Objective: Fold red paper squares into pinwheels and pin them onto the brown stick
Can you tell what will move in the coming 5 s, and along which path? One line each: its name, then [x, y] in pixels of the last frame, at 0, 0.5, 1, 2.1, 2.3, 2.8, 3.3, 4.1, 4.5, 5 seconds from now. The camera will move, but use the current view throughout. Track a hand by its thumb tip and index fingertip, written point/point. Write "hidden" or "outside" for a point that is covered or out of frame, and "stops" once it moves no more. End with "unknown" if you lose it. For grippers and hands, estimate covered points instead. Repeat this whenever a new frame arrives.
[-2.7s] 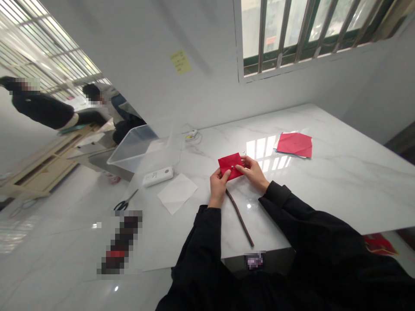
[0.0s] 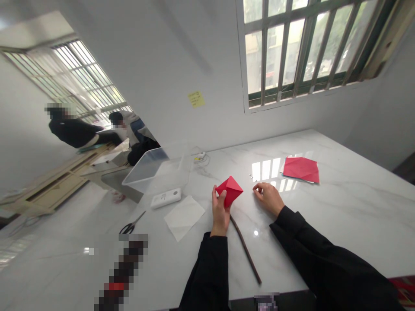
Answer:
red paper square: [230, 190] [233, 190] [238, 195] [244, 191] [242, 191] [238, 192] [237, 189] [238, 193] [210, 202] [180, 215]
small white pin: [254, 189] [253, 179] hidden hidden hidden hidden hidden hidden hidden hidden
left hand: [225, 191]/[216, 185] [235, 195]/[216, 184] unknown
right hand: [256, 190]/[254, 190] [258, 183]/[252, 180] [245, 197]/[249, 175] [257, 186]/[250, 185] [256, 189]/[248, 187] [252, 192]/[243, 190] [249, 189]/[247, 175] [250, 186]/[248, 176] [247, 189]/[245, 182] [246, 196]/[242, 189]

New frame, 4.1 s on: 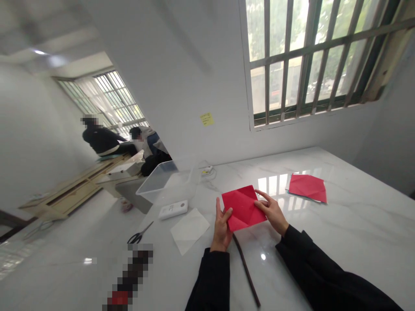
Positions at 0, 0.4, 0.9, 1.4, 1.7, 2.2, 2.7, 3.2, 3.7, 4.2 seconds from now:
red paper square: [243, 207] [217, 215] [188, 226] [192, 227] stops
brown stick: [244, 261] [244, 261] [244, 261] [244, 261] [244, 261] [244, 261] [267, 259] [261, 262] stops
left hand: [232, 207]/[223, 197] [205, 211]/[208, 202] [204, 230]/[202, 216] [206, 230]/[205, 217] [210, 228]/[203, 215] [214, 216]/[211, 204] [257, 217]/[258, 215] [236, 205]/[239, 206] [229, 205]/[232, 205] [231, 205]/[234, 205]
right hand: [255, 201]/[254, 191] [252, 205]/[251, 197] [252, 212]/[248, 204] [253, 213]/[248, 207] [253, 213]/[248, 205] [254, 209]/[249, 205] [255, 207]/[251, 204] [291, 188]/[294, 179] [296, 189]/[298, 185] [304, 191]/[302, 185]

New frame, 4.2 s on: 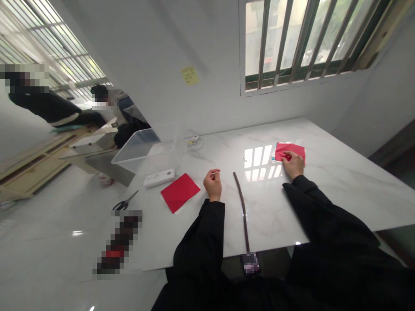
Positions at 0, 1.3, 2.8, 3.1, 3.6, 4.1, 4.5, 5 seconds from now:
red paper square: [290, 152] [235, 169] [237, 171] [236, 172] [239, 171] [238, 173] [236, 174] [234, 175]
left hand: [217, 172]/[220, 172] [229, 172]/[224, 165] [229, 171]/[227, 167] [226, 173]/[222, 167] [225, 168]/[229, 168] [231, 174]/[219, 162] [232, 174]/[225, 168] [230, 175]/[226, 173]
right hand: [284, 158]/[283, 153] [247, 163]/[244, 163] [244, 168]/[243, 173] [243, 171]/[243, 170] [243, 170]/[247, 171] [241, 172]/[239, 167] [239, 173]/[240, 164] [236, 174]/[235, 171]

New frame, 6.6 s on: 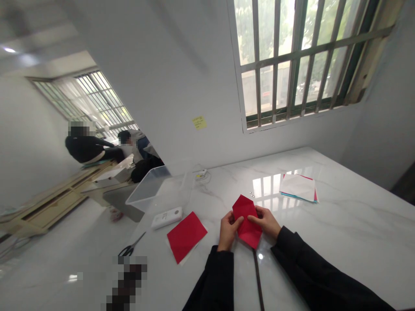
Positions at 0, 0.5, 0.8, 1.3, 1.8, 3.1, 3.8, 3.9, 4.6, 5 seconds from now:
red paper square: [247, 221] [248, 221] [247, 222] [252, 216] [255, 209] [252, 210] [249, 214] [248, 214] [234, 207] [235, 207]
left hand: [244, 217]/[242, 213] [245, 218]/[243, 211] [245, 218]/[243, 210] [242, 215]/[238, 205] [249, 222]/[246, 219] [253, 226]/[249, 218] [249, 221]/[240, 203] [249, 220]/[235, 201] [236, 211]/[230, 204] [235, 212]/[233, 207]
right hand: [248, 216]/[246, 211] [248, 217]/[245, 211] [247, 217]/[244, 211] [251, 212]/[250, 206] [255, 206]/[254, 202] [251, 211]/[250, 208] [248, 216]/[247, 206] [248, 216]/[247, 208] [247, 221]/[246, 204] [245, 223]/[244, 218]

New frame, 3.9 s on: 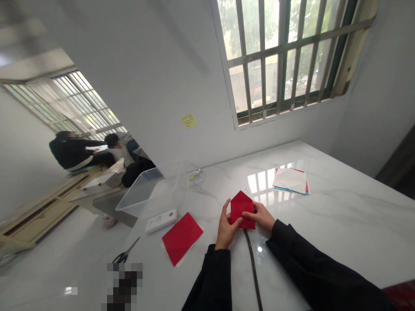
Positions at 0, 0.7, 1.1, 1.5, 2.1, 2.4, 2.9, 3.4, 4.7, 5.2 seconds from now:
red paper square: [243, 212] [229, 206] stops
left hand: [243, 217]/[229, 199] [231, 209]/[225, 203] [229, 210]/[227, 206] [228, 210]/[227, 207] [230, 211]/[229, 205] [231, 211]/[230, 207] [231, 210]/[229, 207] [231, 210]/[230, 208] [231, 209]/[232, 210] [226, 208]/[231, 210]
right hand: [243, 213]/[241, 205] [242, 218]/[240, 202] [240, 221]/[239, 216] [239, 223]/[239, 218] [241, 220]/[240, 219] [240, 219]/[242, 219] [240, 216]/[242, 215] [241, 214]/[242, 217] [242, 212]/[246, 219] [242, 211]/[246, 219]

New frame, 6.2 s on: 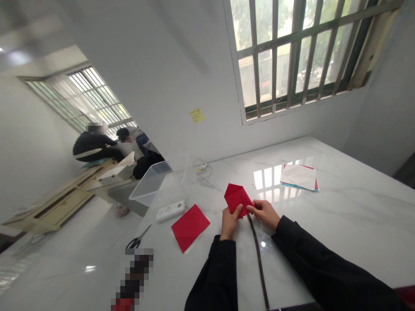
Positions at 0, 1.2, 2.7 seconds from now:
red paper square: [238, 200] [246, 190] [245, 204]
right hand: [247, 206]/[252, 213] [252, 198]/[257, 205] [260, 190]/[252, 201]

